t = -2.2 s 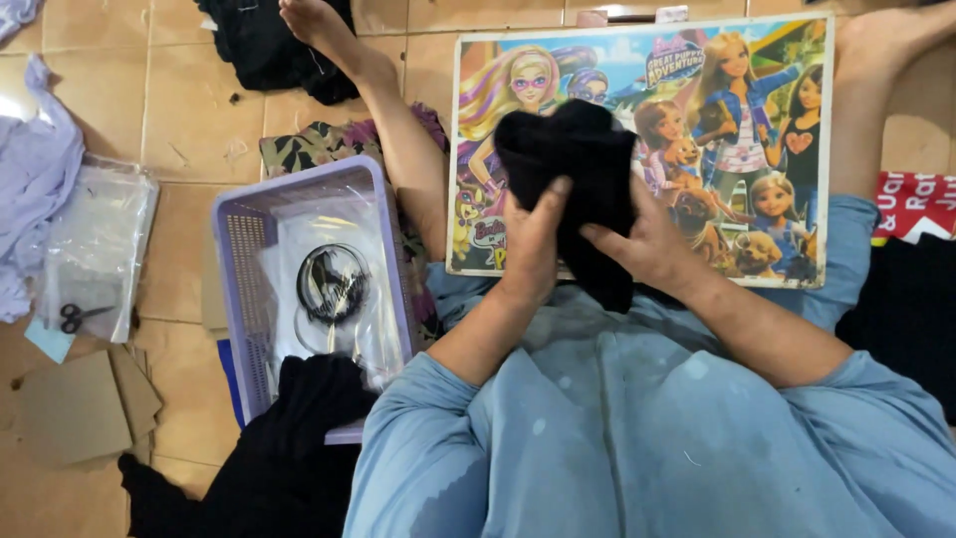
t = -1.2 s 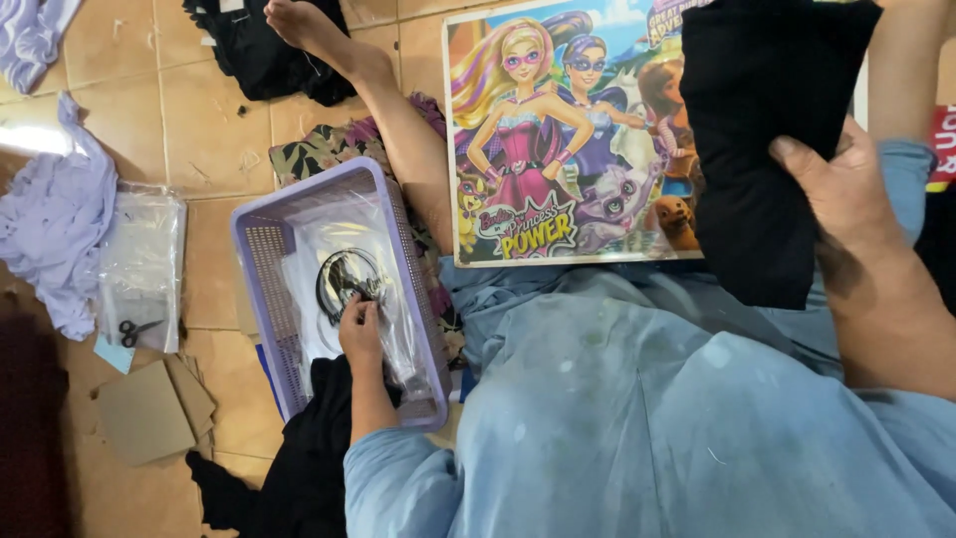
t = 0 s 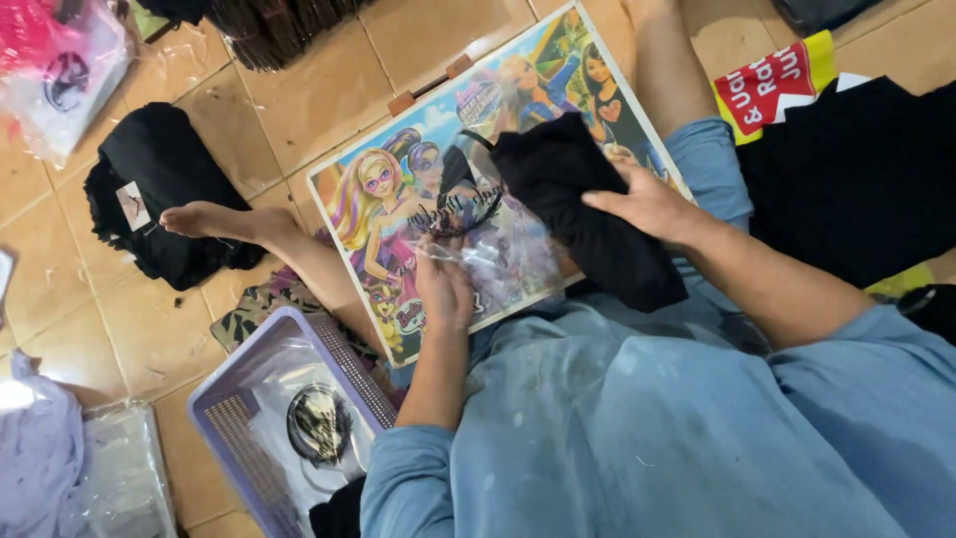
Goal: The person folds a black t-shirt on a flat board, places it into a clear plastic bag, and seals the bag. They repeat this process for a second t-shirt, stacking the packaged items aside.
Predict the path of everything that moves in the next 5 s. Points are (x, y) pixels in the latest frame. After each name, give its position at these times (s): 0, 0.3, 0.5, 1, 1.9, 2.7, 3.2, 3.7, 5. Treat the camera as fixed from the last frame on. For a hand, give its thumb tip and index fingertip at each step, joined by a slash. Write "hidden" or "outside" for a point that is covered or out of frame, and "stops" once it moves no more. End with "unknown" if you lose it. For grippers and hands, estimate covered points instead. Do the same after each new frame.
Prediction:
black folded t-shirt: (586, 206) (585, 208) (596, 205) (636, 179) (570, 247) (570, 248) (563, 265) (540, 262) (492, 188)
clear plastic bag with black logo: (481, 224) (447, 216) (451, 212) (444, 203) (448, 220) (457, 181) (450, 181) (470, 151) (408, 151)
left hand: (420, 241)/(427, 229) (417, 269)/(406, 243) (449, 274)/(443, 242) (508, 249)/(489, 235) (476, 219)/(479, 216) (482, 228)/(484, 225) (495, 222)/(493, 219) (485, 215)/(483, 212) (468, 253)/(473, 254)
right hand: (587, 196)/(583, 172) (580, 193)/(578, 177) (597, 188)/(595, 172) (637, 171)/(637, 151) (569, 234)/(561, 204) (552, 233)/(542, 218) (534, 243)/(535, 231) (513, 244)/(510, 228) (479, 202)/(468, 140)

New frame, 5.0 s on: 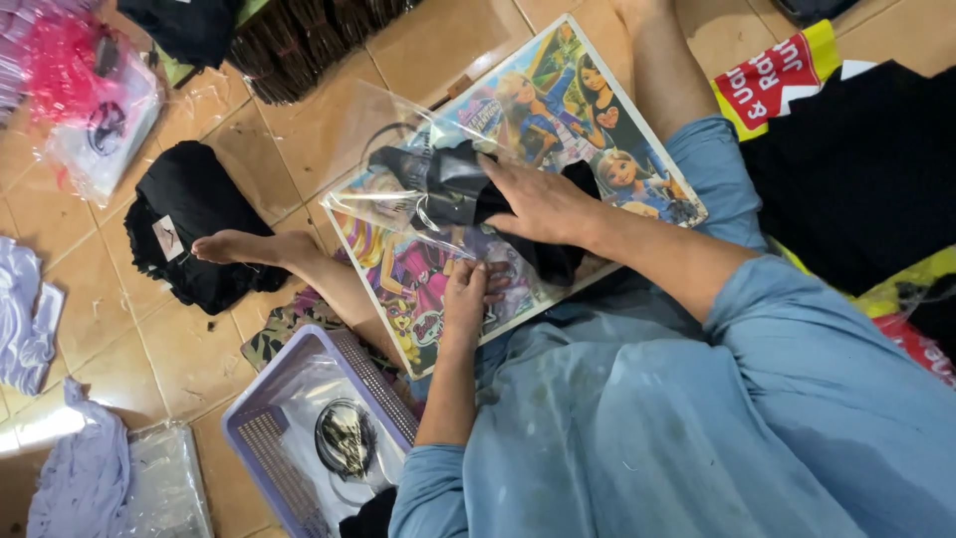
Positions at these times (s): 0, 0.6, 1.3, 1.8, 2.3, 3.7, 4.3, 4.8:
black folded t-shirt: (500, 202) (516, 213) (498, 202) (498, 207) (481, 206) (450, 190) (471, 201) (495, 211)
clear plastic bag with black logo: (418, 172) (416, 176) (417, 169) (433, 169) (437, 176) (447, 195) (471, 201) (495, 211)
left hand: (482, 265)/(487, 266) (482, 268)/(485, 269) (470, 265)/(476, 264) (496, 283)/(496, 286) (490, 279)/(497, 259) (571, 313)/(551, 261) (463, 230)/(438, 201) (503, 206)/(473, 169)
right hand: (488, 216)/(475, 157) (475, 209)/(449, 167) (445, 231)/(422, 195) (554, 194)/(549, 145) (533, 275)/(506, 236) (477, 227)/(449, 207) (517, 260)/(492, 231) (559, 291)/(537, 262)

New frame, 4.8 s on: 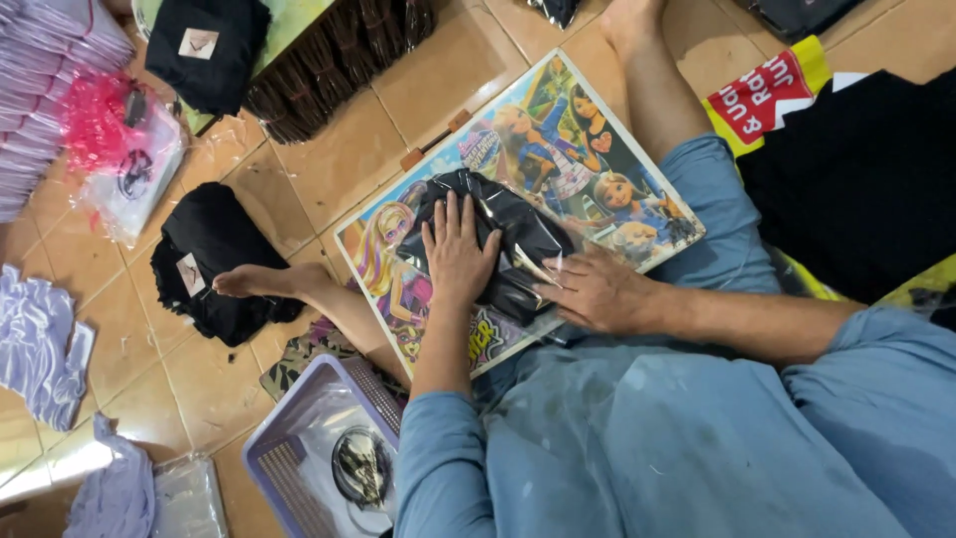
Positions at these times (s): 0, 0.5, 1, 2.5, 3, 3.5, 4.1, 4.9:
black folded t-shirt: (490, 239) (477, 230) (478, 234) (497, 214) (533, 261) (559, 280) (529, 268) (533, 262)
clear plastic bag with black logo: (490, 239) (480, 233) (481, 237) (505, 221) (540, 262) (565, 277) (537, 266) (539, 260)
left hand: (498, 233)/(468, 200) (546, 272)/(535, 279) (592, 267)/(582, 272) (550, 277)/(534, 228) (461, 275)/(448, 289) (476, 304)/(461, 285) (424, 276)/(380, 254) (473, 282)/(446, 247)
right hand: (554, 314)/(531, 286) (532, 280)/(518, 259) (465, 222)/(458, 184) (582, 235)/(588, 213) (575, 203)/(569, 166) (580, 202)/(572, 152) (559, 160)/(569, 108) (523, 204)/(513, 163)

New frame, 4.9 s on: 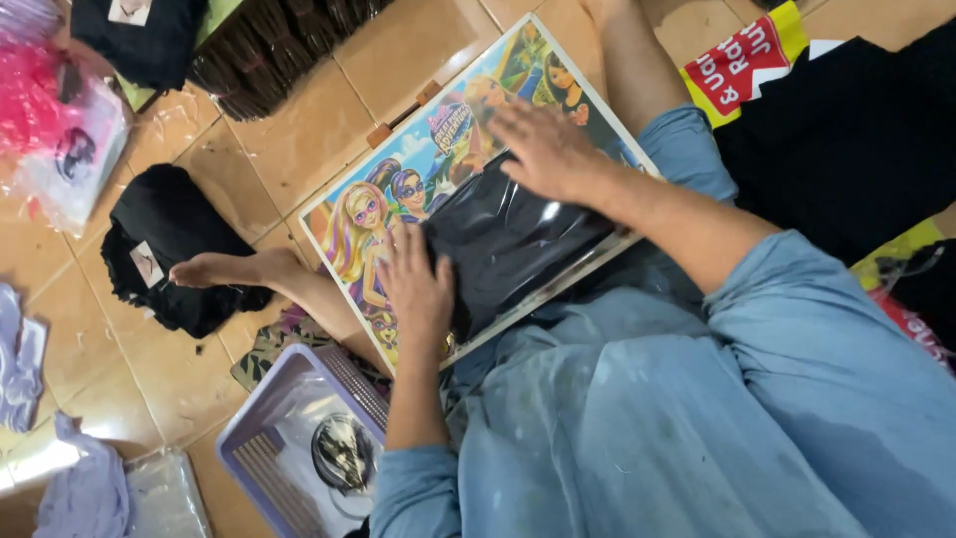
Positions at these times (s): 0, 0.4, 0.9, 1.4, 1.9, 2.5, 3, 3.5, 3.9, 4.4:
black folded t-shirt: (511, 239) (458, 216) (480, 224) (474, 214) (477, 224) (503, 252) (445, 202) (453, 175) (450, 180) (451, 169)
clear plastic bag with black logo: (517, 236) (467, 216) (489, 221) (484, 210) (486, 216) (507, 240) (436, 199) (463, 189) stops
left hand: (450, 262)/(419, 225) (395, 253)/(376, 246) (440, 264)/(415, 233) (461, 264)/(428, 228) (463, 265)/(427, 234) (490, 191)/(472, 175) (353, 217)/(333, 196) (492, 314)/(465, 278) (472, 307)/(446, 305) (467, 304)/(468, 303)
right hand: (498, 178)/(487, 134) (493, 155)/(495, 138) (493, 202)/(469, 146) (466, 273)/(438, 217) (523, 161)/(524, 121) (571, 204)/(575, 190) (466, 123)/(460, 119) (562, 233)/(551, 221) (514, 277)/(499, 273) (472, 278)/(449, 262)

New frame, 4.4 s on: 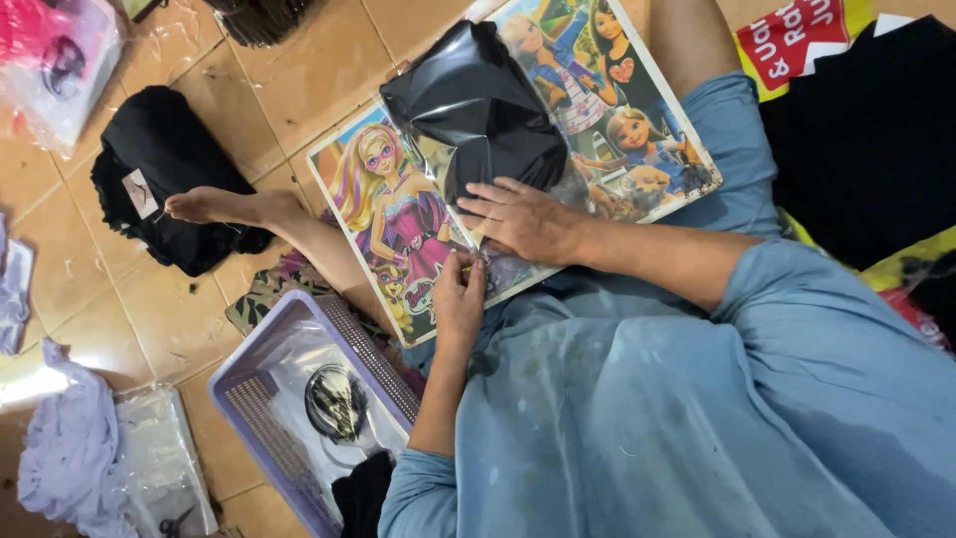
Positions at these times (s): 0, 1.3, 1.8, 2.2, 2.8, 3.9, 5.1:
black folded t-shirt: (478, 120) (475, 182) (479, 185) (482, 189) (469, 180) (497, 160) (467, 120)
clear plastic bag with black logo: (484, 142) (484, 187) (490, 191) (489, 195) (477, 190) (501, 171) (475, 134)
left hand: (479, 266)/(480, 265) (468, 182)/(434, 145) (471, 182)/(435, 141) (468, 184)/(434, 143) (490, 289)/(461, 293) (525, 307)/(511, 263) (490, 245)/(507, 218)
right hand: (488, 239)/(466, 219) (543, 190)/(522, 171) (595, 186)/(588, 185) (515, 220)/(496, 163) (582, 204)/(597, 194) (449, 152)/(449, 82) (527, 242)/(530, 237)

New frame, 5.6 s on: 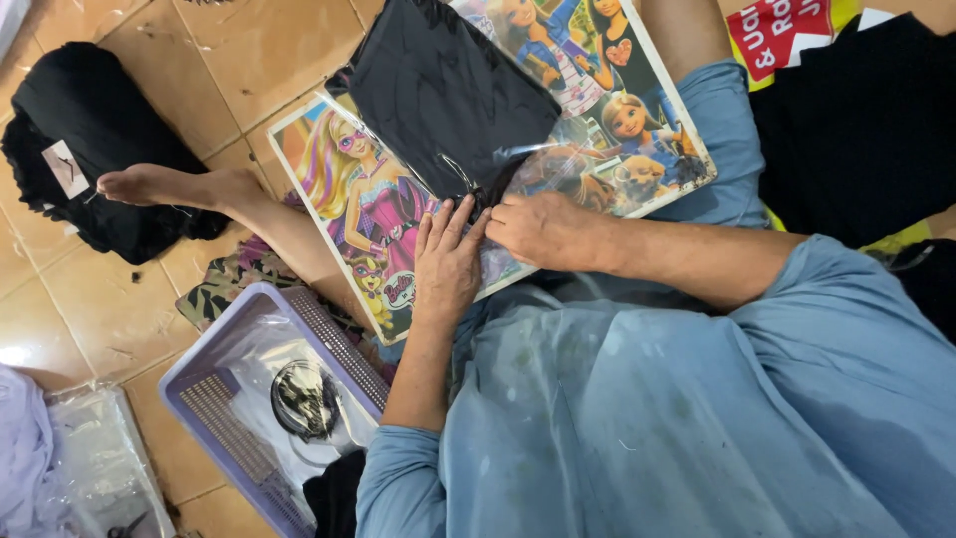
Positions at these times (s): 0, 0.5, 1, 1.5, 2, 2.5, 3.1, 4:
black folded t-shirt: (448, 99) (449, 96) (448, 98) (449, 97) (455, 100) (468, 136) stops
clear plastic bag with black logo: (456, 114) (457, 111) (456, 112) (456, 111) (463, 115) (473, 149) (471, 151) (468, 142)
left hand: (472, 239)/(491, 211) (470, 239)/(490, 210) (469, 240)/(488, 211) (468, 241)/(487, 213) (471, 247)/(486, 215) (468, 288)/(467, 264) (447, 274)/(453, 274) (444, 245)/(426, 245)
right hand: (510, 246)/(506, 237) (508, 244)/(510, 240) (509, 252)/(505, 238) (509, 248)/(503, 237) (629, 267)/(625, 247) (607, 218)/(580, 212) (573, 213)/(573, 207) (561, 178)/(580, 173)

